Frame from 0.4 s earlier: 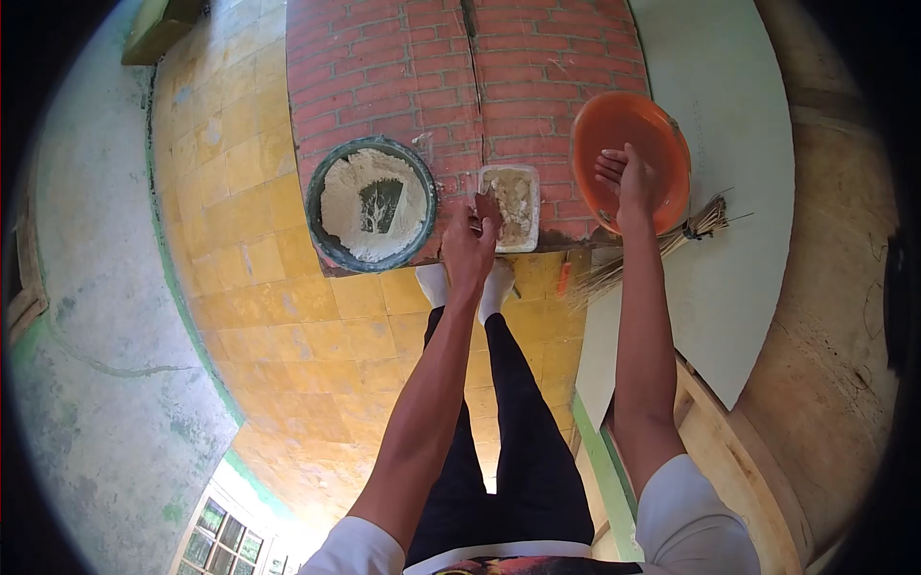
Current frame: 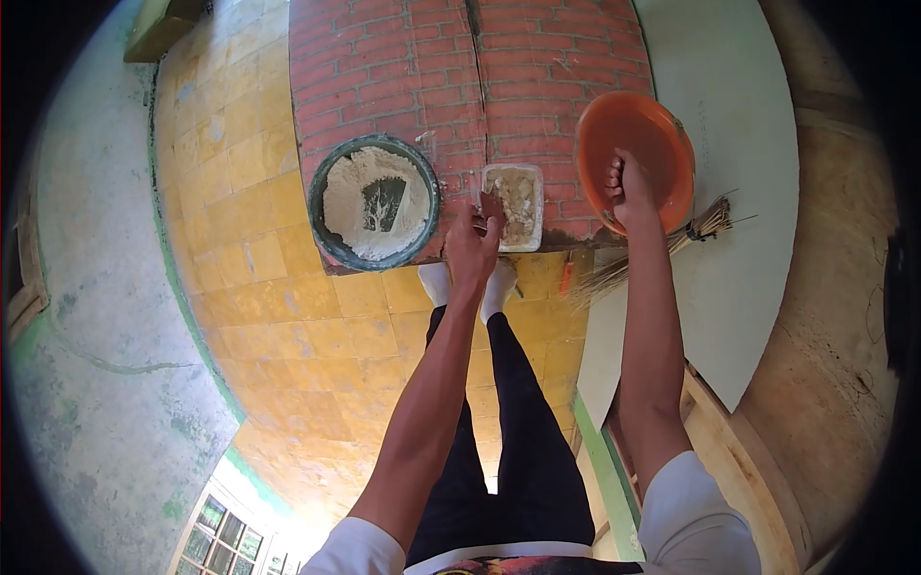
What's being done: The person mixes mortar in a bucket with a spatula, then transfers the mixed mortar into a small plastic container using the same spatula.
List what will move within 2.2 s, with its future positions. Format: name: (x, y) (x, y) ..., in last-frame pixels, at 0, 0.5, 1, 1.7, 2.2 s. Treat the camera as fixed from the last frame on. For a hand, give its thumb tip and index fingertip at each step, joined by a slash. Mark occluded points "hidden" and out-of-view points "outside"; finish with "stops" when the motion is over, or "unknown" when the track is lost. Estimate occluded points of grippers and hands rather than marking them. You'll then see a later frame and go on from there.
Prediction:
small reddish-brown spatula: (492, 207) (493, 205) (493, 206) (496, 213) (512, 209)
right hand: (621, 149)/(614, 163) (526, 199)/(521, 207) (631, 141)/(615, 156) (518, 192)/(506, 210) (520, 208)/(523, 196)

